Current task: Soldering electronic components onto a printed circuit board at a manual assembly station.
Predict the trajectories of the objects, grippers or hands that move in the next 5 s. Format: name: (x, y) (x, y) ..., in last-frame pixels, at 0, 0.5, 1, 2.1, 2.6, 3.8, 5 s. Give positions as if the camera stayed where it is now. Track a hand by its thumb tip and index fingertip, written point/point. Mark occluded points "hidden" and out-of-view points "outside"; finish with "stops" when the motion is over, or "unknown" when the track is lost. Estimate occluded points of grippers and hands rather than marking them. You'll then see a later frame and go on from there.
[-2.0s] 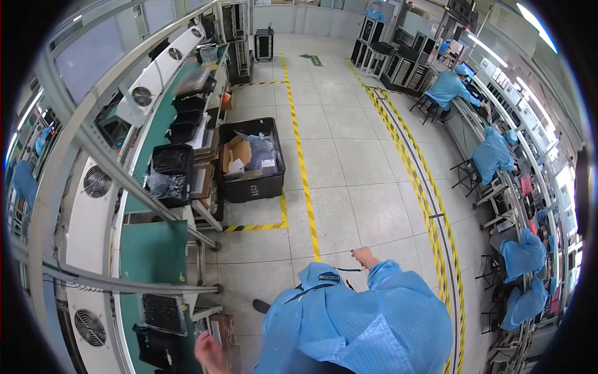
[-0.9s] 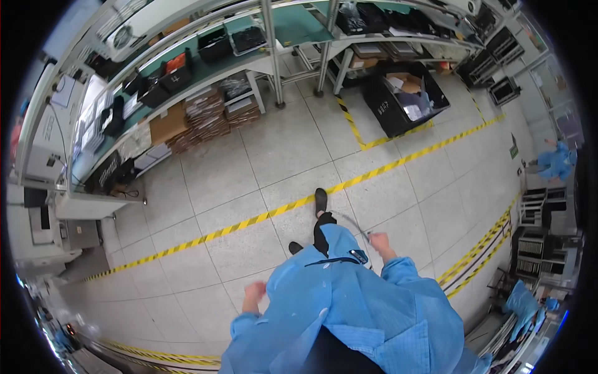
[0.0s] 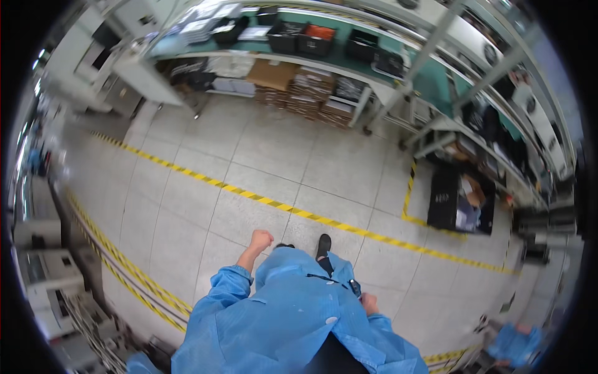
blue grounding cord with metal clip: (363, 242) (350, 208) (264, 164) (138, 155) (97, 145) (58, 124) (69, 116)
left hand: (269, 238)/(273, 239) (228, 264)/(229, 267) (245, 169)/(247, 175) (135, 155)/(138, 160) (97, 146)/(99, 140) (57, 128)/(58, 126) (56, 152)/(56, 153)
right hand: (360, 295)/(358, 300) (349, 208)/(351, 211) (267, 171)/(264, 164) (137, 155)/(141, 157) (97, 142)/(95, 143) (57, 126)/(57, 126) (69, 117)/(69, 117)

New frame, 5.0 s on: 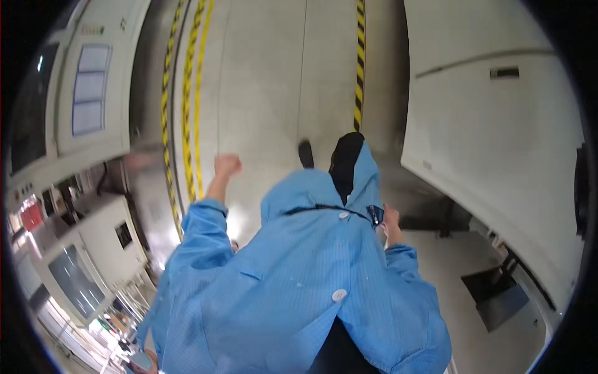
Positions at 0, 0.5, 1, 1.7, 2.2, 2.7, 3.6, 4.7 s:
blue grounding cord with metal clip: (384, 209) (409, 14) outside hidden hidden hidden hidden hidden
left hand: (235, 165)/(233, 165) (259, 78)/(257, 79) outside unknown
right hand: (385, 204)/(381, 209) (410, 11)/(407, 16) outside unknown

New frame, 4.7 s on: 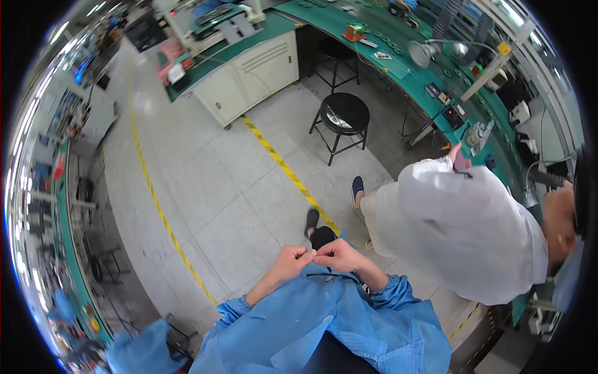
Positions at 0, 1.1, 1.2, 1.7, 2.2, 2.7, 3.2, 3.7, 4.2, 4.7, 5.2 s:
blue grounding cord with metal clip: (313, 253) (358, 70) (377, 80) (391, 120) (389, 125) (390, 111) (401, 99) (408, 99) hidden hidden hidden
left hand: (313, 252)/(306, 264) (341, 63)/(335, 69) (349, 63)/(343, 68) (377, 80)/(367, 81) (367, 99)/(362, 101) (384, 99)/(380, 100) (388, 99)/(391, 96) (377, 92)/(377, 90) (373, 91)/(373, 95) (375, 79)/(377, 87) (376, 54)/(382, 61)
right hand: (316, 260)/(316, 261) (356, 68)/(358, 73) (373, 78)/(373, 83) (392, 119)/(388, 123) (392, 124)/(388, 127) (391, 111)/(391, 112) (398, 99)/(400, 98) (405, 99)/(408, 98) (408, 98)/(414, 103) (377, 83)/(381, 81) (375, 62)/(375, 57)

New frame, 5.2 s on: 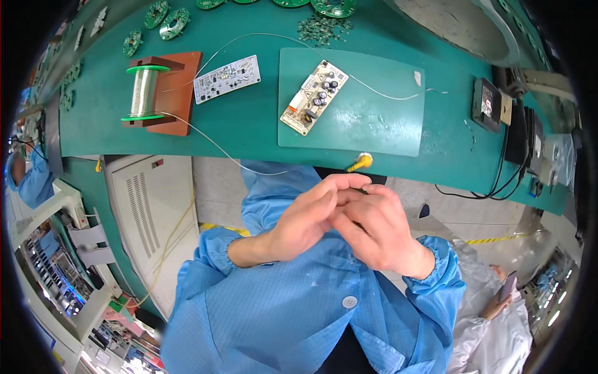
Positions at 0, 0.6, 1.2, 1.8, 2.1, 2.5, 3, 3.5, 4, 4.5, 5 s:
white circuit board with capacitors: (314, 97) (330, 109) (346, 112) (357, 134) (358, 133) (355, 135) (327, 129) (332, 118) (343, 112) stops
black soldering iron: (523, 114) (523, 114) (523, 114) (523, 114) (523, 114) (523, 114) (523, 114) (523, 114) (530, 142) (485, 168) (399, 183)
solder wire strand from spool: (238, 164) (238, 164) (238, 164) (238, 164) (238, 164) (238, 164) (238, 164) (238, 164) (238, 164) (220, 166) (245, 170)
left hand: (332, 192)/(361, 179) (323, 131)/(310, 99) (311, 116)/(360, 116) (316, 139)/(371, 143) (316, 141)/(370, 140) (312, 151)/(363, 136) (341, 168)/(350, 102) (323, 132)/(318, 95) (301, 176)/(302, 158) (270, 198)/(265, 190) (331, 205)/(332, 188)
right hand: (351, 228)/(341, 210) (394, 147)/(398, 137) (388, 131)/(386, 120) (387, 131)/(385, 122) (392, 130)/(390, 121) (392, 133)/(392, 123) (417, 134)/(418, 125) (514, 151)/(507, 137) (535, 155)/(530, 143) (487, 193)/(489, 175) (381, 234)/(413, 212)

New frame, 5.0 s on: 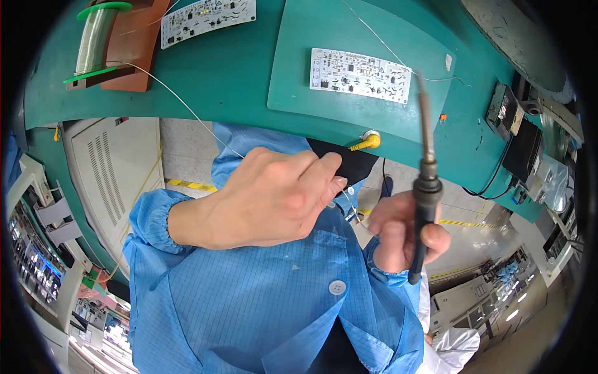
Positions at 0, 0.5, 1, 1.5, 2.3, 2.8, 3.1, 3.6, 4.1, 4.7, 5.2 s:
white circuit board with capacitors: (361, 76) (361, 76) (361, 76) (361, 76) (361, 76) (361, 76) (366, 75) (424, 126) (436, 152) (449, 158) (480, 53)
black soldering iron: (427, 187) (431, 157) (400, 108) (357, 80) (342, 65) (511, 165) (511, 167) (553, 224) (555, 244) (562, 248) (543, 224)
solder wire strand from spool: (220, 139) (215, 139) (201, 131) (204, 126) (204, 127) (181, 100) (183, 105) stops
left hand: (327, 188)/(331, 168) (339, 193)/(346, 165) (312, 108)/(306, 109) (316, 101)/(312, 106) (321, 98)/(316, 102) (307, 90)/(293, 88) (308, 89)/(312, 72) (361, 110)/(391, 100) (377, 157)/(402, 133) (383, 166)/(413, 139) (455, 50)/(453, 41)
right hand: (387, 235)/(432, 221) (379, 205)/(424, 208) (452, 200)/(459, 151) (421, 161)/(430, 142) (433, 158)/(435, 134) (489, 178)/(501, 165) (492, 173)/(500, 159) (441, 168)/(488, 157) (445, 170)/(492, 166) (449, 179)/(500, 167) (483, 184)/(509, 192)

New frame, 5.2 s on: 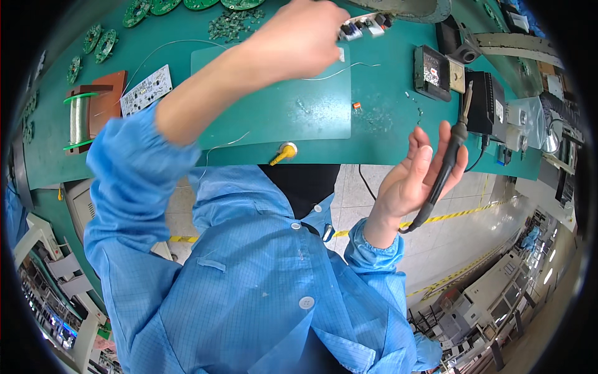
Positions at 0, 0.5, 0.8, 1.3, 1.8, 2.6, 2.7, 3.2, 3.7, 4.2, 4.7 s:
white circuit board with capacitors: (146, 91) (146, 91) (150, 91) (171, 150) (210, 157) (253, 152) (255, 153) (263, 152) (259, 156) (272, 169) (296, 168)
black soldering iron: (459, 134) (454, 135) (461, 136) (493, 97) (474, 78) stops
small orange component: (356, 107) (356, 107) (356, 107) (356, 107) (356, 107) (360, 112) (370, 116) (347, 147) (346, 158) (348, 164) (386, 116)
left hand: (335, 39)/(339, 31) (225, 64)/(224, 49) (141, 110)/(139, 86) (181, 183)/(162, 101) (217, 182)/(195, 108) (258, 192)/(229, 113) (259, 195)/(230, 113) (269, 198)/(242, 115) (261, 193)/(239, 111) (282, 211)/(270, 113) (282, 193)/(309, 139)
right hand: (425, 150)/(462, 145) (435, 152)/(464, 146) (474, 163)/(471, 148) (498, 97)/(495, 96) (456, 95)/(449, 86) (367, 117)/(372, 111) (372, 124)/(374, 116) (352, 157)/(354, 142) (352, 163)/(352, 144) (353, 164)/(357, 152) (390, 123)/(392, 115)

